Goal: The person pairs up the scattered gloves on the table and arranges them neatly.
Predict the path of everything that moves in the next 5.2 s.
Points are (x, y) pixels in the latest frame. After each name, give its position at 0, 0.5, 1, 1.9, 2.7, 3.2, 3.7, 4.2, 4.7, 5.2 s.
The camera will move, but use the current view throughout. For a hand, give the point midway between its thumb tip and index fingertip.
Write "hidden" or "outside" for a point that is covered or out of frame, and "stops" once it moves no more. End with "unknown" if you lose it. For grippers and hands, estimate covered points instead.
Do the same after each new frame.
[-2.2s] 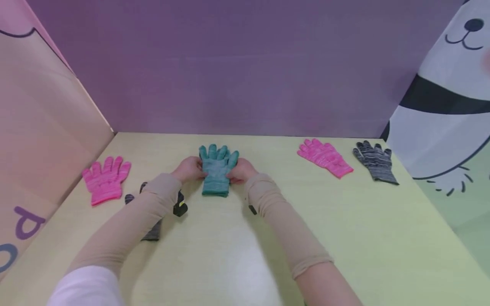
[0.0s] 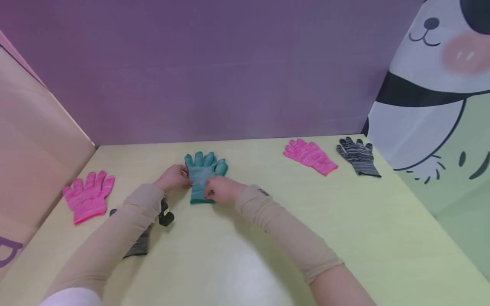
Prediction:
left hand: (193, 180) (185, 169) (185, 159) (190, 154) (189, 158) stops

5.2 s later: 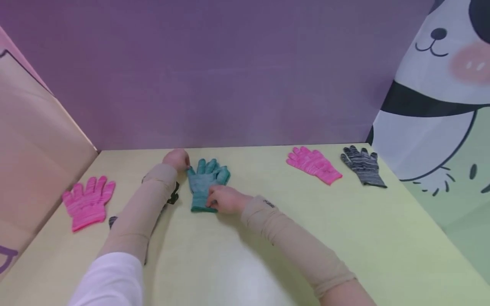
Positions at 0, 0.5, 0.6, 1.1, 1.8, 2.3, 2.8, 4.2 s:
left hand: (190, 167) (192, 161) (196, 160) (202, 160) stops

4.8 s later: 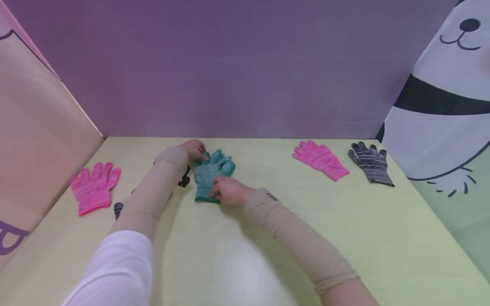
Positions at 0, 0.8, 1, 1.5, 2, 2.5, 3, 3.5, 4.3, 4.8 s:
left hand: (207, 156) (206, 157) (205, 157) (207, 156) (214, 149) (219, 153) (220, 151) (216, 154) stops

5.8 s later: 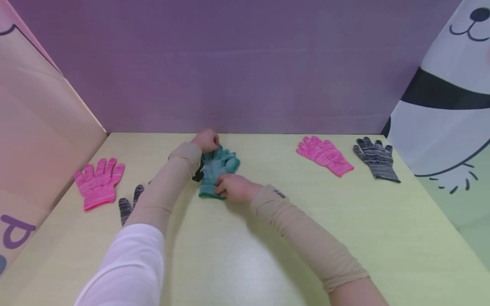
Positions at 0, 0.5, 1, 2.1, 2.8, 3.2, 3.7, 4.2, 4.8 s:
left hand: (219, 148) (221, 146) (221, 146) (216, 156) (211, 187) stops
right hand: (219, 195) (219, 195) (219, 195) (219, 194) (220, 190) (223, 189) (223, 185) (231, 162) (231, 159)

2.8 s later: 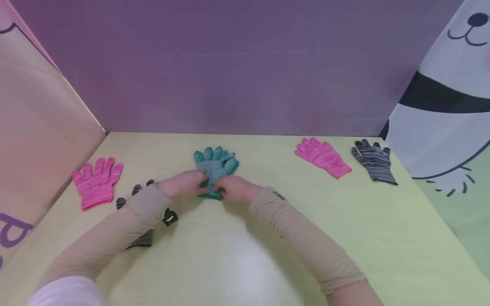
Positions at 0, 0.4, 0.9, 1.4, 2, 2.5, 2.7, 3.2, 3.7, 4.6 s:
right hand: (218, 191) (222, 190) (221, 186) (229, 163) (229, 159) (227, 159) (228, 159) (230, 159) (228, 161) (237, 157)

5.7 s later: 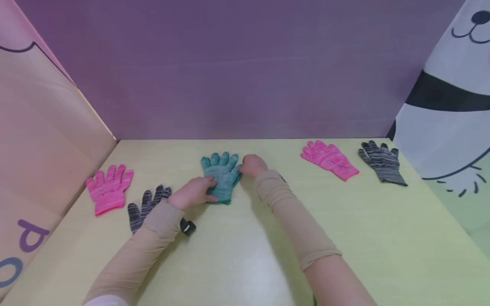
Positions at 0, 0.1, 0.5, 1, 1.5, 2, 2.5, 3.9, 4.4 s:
right hand: (243, 167) (243, 167) (242, 166) (244, 167) (246, 161) (249, 163) (251, 161) (322, 196) (344, 210)

